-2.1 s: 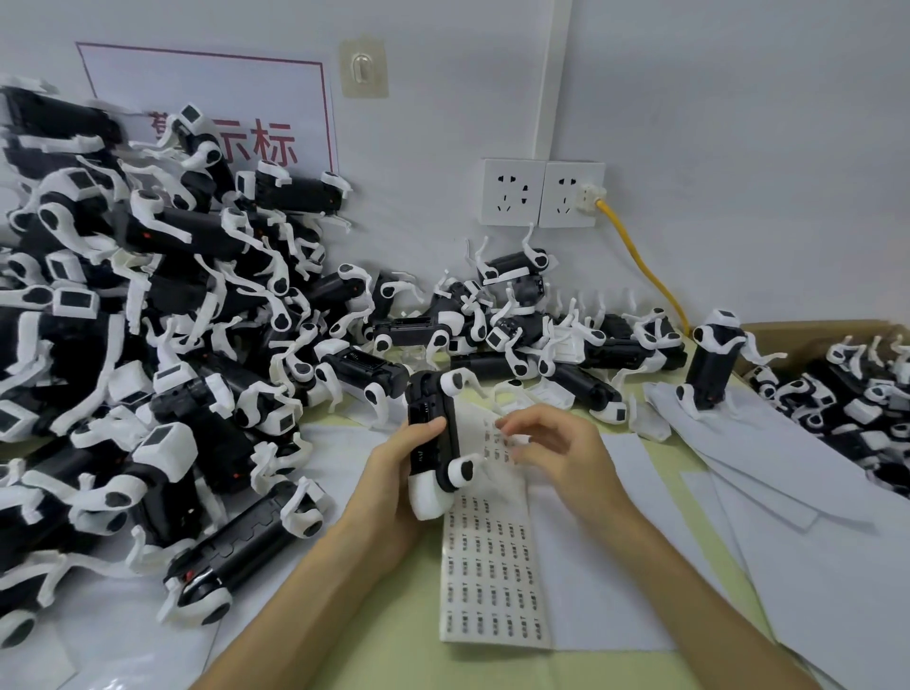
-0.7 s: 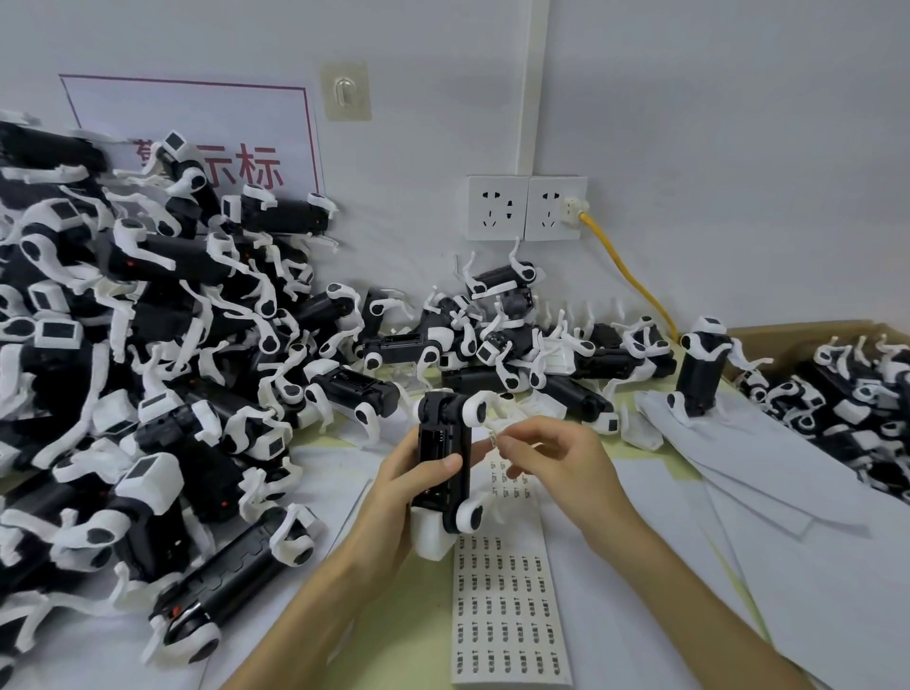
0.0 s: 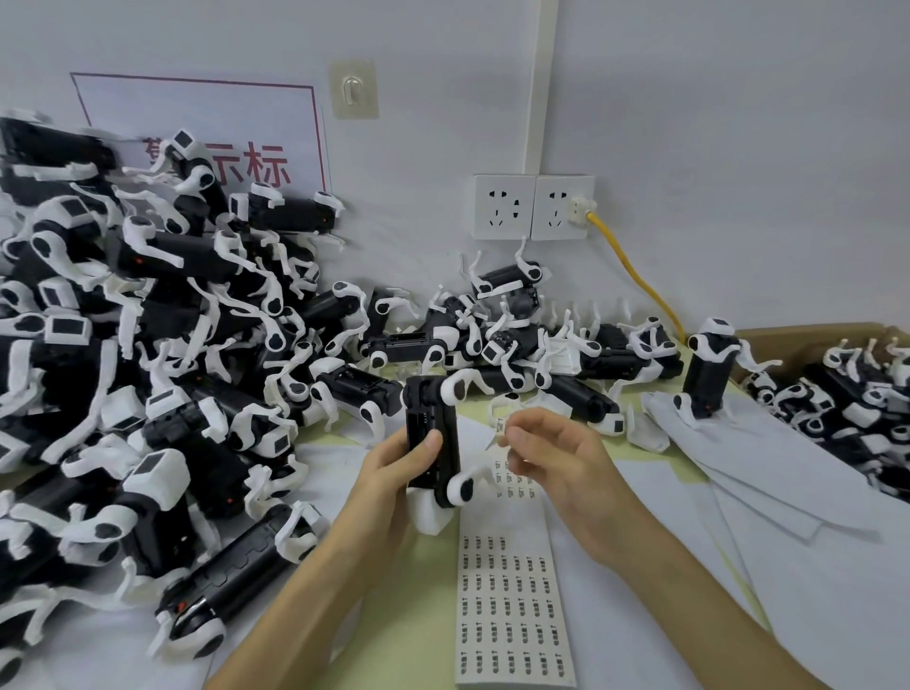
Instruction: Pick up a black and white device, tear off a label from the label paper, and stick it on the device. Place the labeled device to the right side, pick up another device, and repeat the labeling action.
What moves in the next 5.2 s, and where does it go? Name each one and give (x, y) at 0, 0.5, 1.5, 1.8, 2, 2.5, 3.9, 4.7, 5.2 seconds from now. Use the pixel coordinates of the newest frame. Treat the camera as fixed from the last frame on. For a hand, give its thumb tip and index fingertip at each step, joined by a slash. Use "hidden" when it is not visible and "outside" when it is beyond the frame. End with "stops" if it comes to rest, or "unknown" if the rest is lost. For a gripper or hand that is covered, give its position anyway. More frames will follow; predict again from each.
black and white robot dog toy: (432, 447) (466, 461) (470, 465) (473, 467) (491, 480) (487, 486) hidden hidden hidden
black and white robot dog toy: (710, 373) (710, 373) (710, 373) (710, 373) (710, 373) (710, 373) (710, 373) (670, 325) (497, 470)
left hand: (441, 439)/(468, 440) (474, 454)/(491, 436) (481, 462)/(497, 447) (479, 460)/(498, 450) (493, 467)/(519, 463) (489, 471)/(520, 471) (422, 433)/(464, 471) (431, 437)/(464, 461) (481, 442)/(530, 453)
right hand: (506, 438)/(503, 437) (493, 435)/(480, 444) (493, 439)/(486, 446) (496, 440)/(511, 465) (493, 436)/(499, 453) (497, 450)/(490, 449) (622, 389)/(620, 374) (695, 311)/(730, 278) (525, 423)/(495, 397)

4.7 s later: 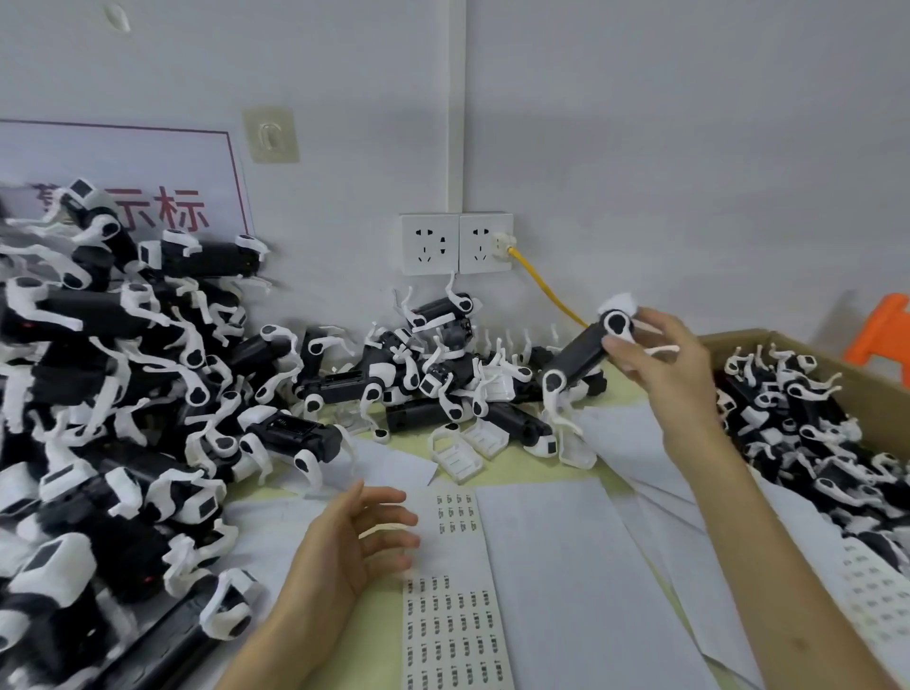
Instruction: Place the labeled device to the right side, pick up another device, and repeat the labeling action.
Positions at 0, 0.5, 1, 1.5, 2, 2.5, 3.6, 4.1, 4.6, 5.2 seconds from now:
black and white robot dog toy: (584, 353) (435, 509) (410, 459) (426, 434) (383, 471) (392, 471) hidden hidden hidden hidden
black and white robot dog toy: (291, 434) (291, 434) (291, 434) (291, 434) (291, 434) (291, 434) (291, 434) (302, 424) (453, 446) (370, 517)
left hand: (368, 483)/(405, 502) (416, 484)/(466, 488) (392, 471)/(428, 462) (397, 491)/(412, 448) (412, 483)/(416, 484) (405, 483)/(416, 499) (429, 531)/(448, 551) (415, 533)/(433, 551) (337, 464)/(382, 469) (410, 501)/(418, 515)
right hand: (604, 339)/(630, 308) (456, 461)/(429, 435) (403, 528)/(412, 439) (460, 458)/(437, 436) (410, 521)/(407, 460) (414, 523)/(410, 464) (439, 448)/(440, 413) (292, 444)/(315, 406) (488, 437)/(465, 449) (467, 448)/(459, 427)

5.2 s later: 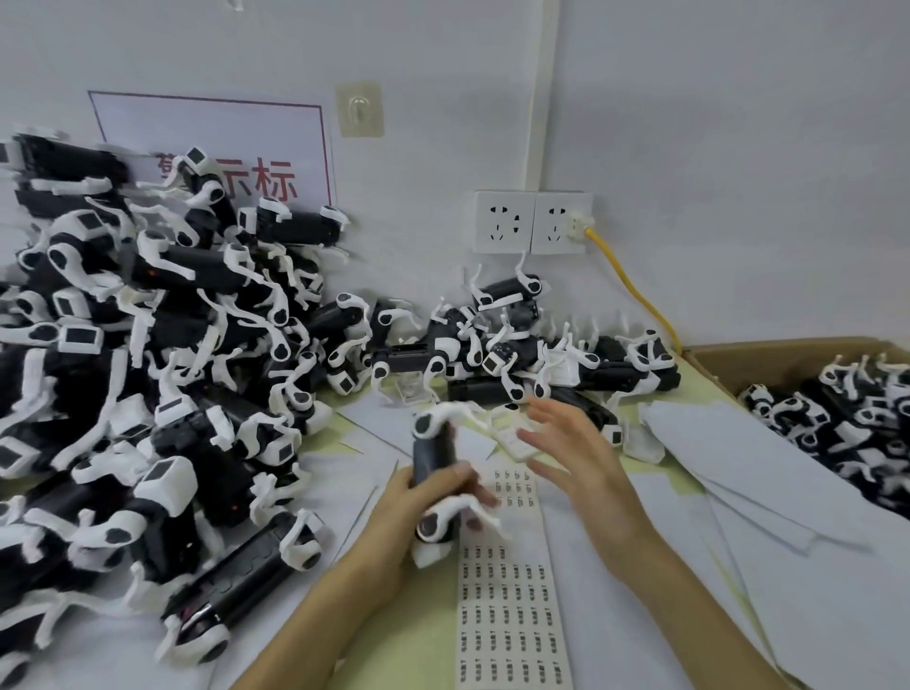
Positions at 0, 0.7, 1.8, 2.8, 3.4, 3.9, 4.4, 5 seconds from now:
black and white robot dog toy: (435, 478) (407, 462) (441, 485) (436, 481) (413, 469) (440, 481) (441, 484) (439, 473)
small white label: hidden hidden hidden (494, 490) (508, 475) (514, 479) (509, 458) (506, 456)
left hand: (474, 468)/(478, 485) (425, 422)/(453, 453) (469, 470)/(492, 460) (476, 469)/(481, 471) (446, 454)/(460, 427) (478, 484)/(481, 481) (479, 479)/(491, 477) (476, 473)/(467, 472)
right hand: (534, 424)/(525, 404) (517, 495)/(507, 451) (498, 498)/(509, 498) (498, 499)/(497, 496) (534, 485)/(515, 478) (522, 483)/(502, 442) (511, 462)/(513, 458) (506, 459)/(507, 461)

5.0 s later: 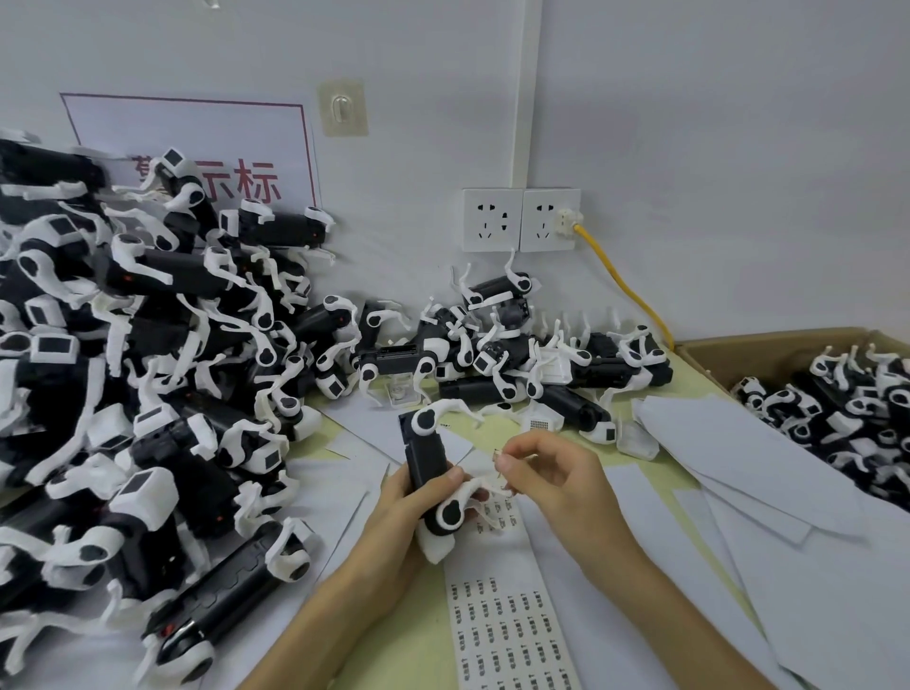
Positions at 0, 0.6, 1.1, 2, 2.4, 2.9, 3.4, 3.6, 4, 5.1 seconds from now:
black and white robot dog toy: (429, 477) (461, 487) (464, 488) (466, 492) (472, 499) (464, 497) (446, 482) (469, 511) (531, 474) hidden
small white label: (498, 457) (475, 470) (478, 470) hidden hidden (480, 475) (451, 453) (485, 488) (555, 452) hidden
left hand: (467, 475)/(459, 474) (496, 490)/(488, 458) (501, 489)/(494, 457) (500, 498)/(497, 460) (503, 519)/(498, 460) (496, 507)/(494, 470) (470, 472)/(465, 473) (493, 484)/(504, 499) (423, 438)/(471, 467) (477, 498)/(490, 513)
right hand: (497, 460)/(498, 462) (475, 465)/(476, 476) (478, 464)/(483, 476) (466, 471)/(489, 486) (481, 483)/(492, 506) (475, 477)/(488, 501) (526, 440)/(541, 477) (518, 457)/(497, 432) (580, 433)/(561, 439) (379, 345)/(390, 300)

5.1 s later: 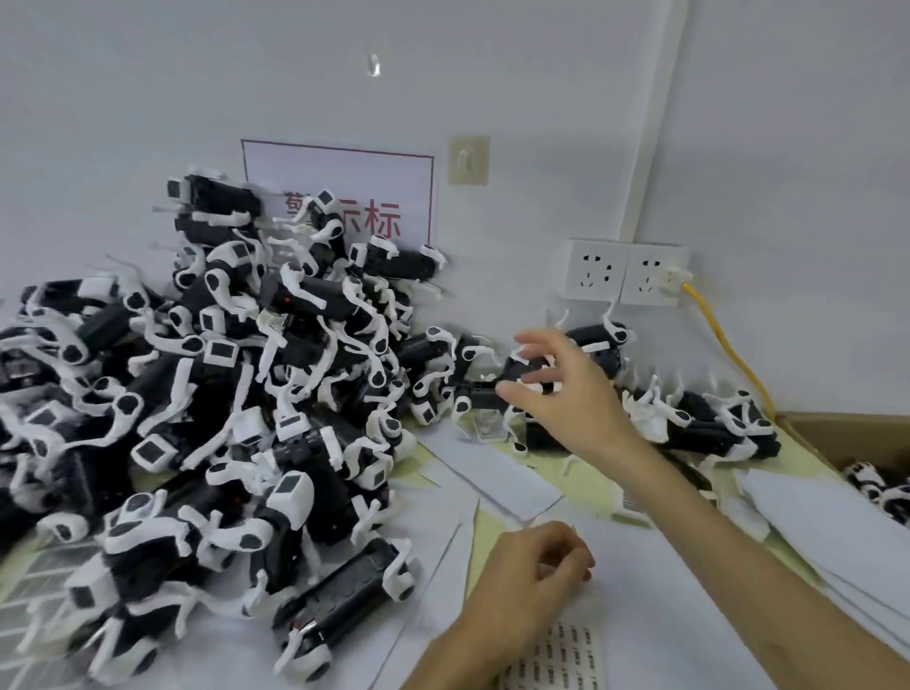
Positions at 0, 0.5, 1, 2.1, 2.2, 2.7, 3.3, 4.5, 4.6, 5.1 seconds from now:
black and white robot dog toy: (318, 296) (312, 280) (460, 259) (614, 560) (621, 568) (484, 475) (469, 500) (519, 536) (519, 530) (531, 541)
label sheet: (557, 647) (557, 647) (557, 647) (557, 647) (557, 647) (557, 647) (596, 631) (614, 657) (619, 650) (609, 670)
right hand: (497, 385)/(510, 342) (252, 304)/(269, 243) (507, 228)/(493, 232) (600, 543)/(617, 531) (609, 531)/(631, 541) (592, 518)/(585, 497) (591, 559)/(587, 492) (593, 541)/(601, 499) (590, 537)/(598, 500) (604, 530)/(606, 521)

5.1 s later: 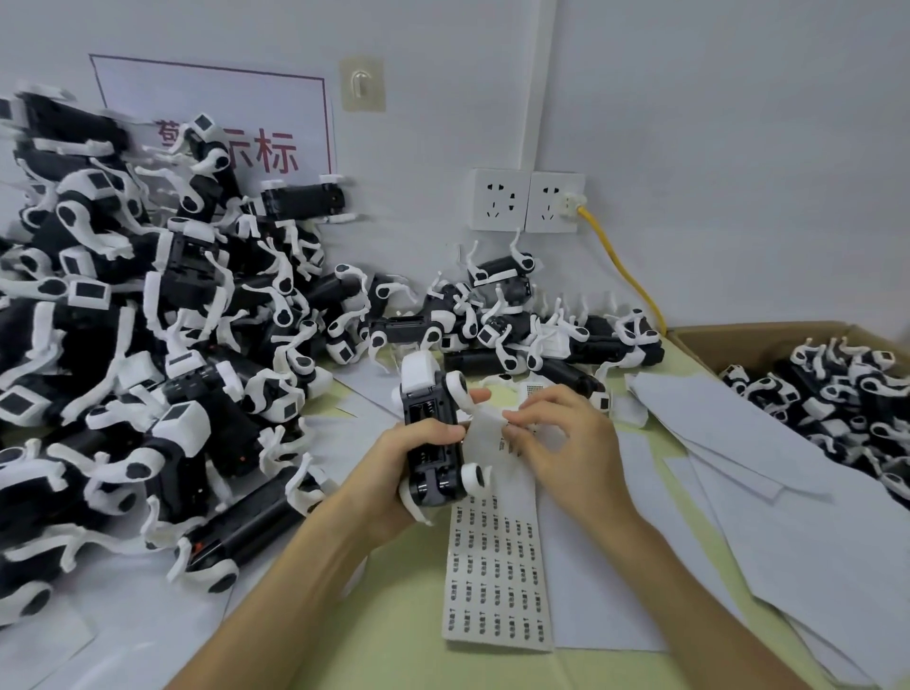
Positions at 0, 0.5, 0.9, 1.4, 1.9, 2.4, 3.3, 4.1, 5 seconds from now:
black and white robot dog toy: (432, 440) (428, 433) (409, 417) (445, 442) (455, 450) (477, 471) (472, 386) (515, 399) (444, 392)
label sheet: (498, 529) (519, 520) (463, 510) stops
left hand: (467, 433)/(493, 397) (463, 422)/(485, 395) (448, 424)/(444, 389) (481, 454)/(484, 411) (493, 466)/(485, 418) (513, 493)/(512, 449) (476, 389)/(495, 391) (473, 393)/(474, 408) (476, 410)/(454, 372)
right hand: (505, 430)/(507, 421) (510, 427)/(506, 422) (535, 424)/(511, 413) (524, 425)/(501, 409) (511, 407)/(504, 407) (510, 414)/(514, 415) (486, 415)/(541, 347) (546, 387)/(565, 346) (548, 384)/(534, 377)

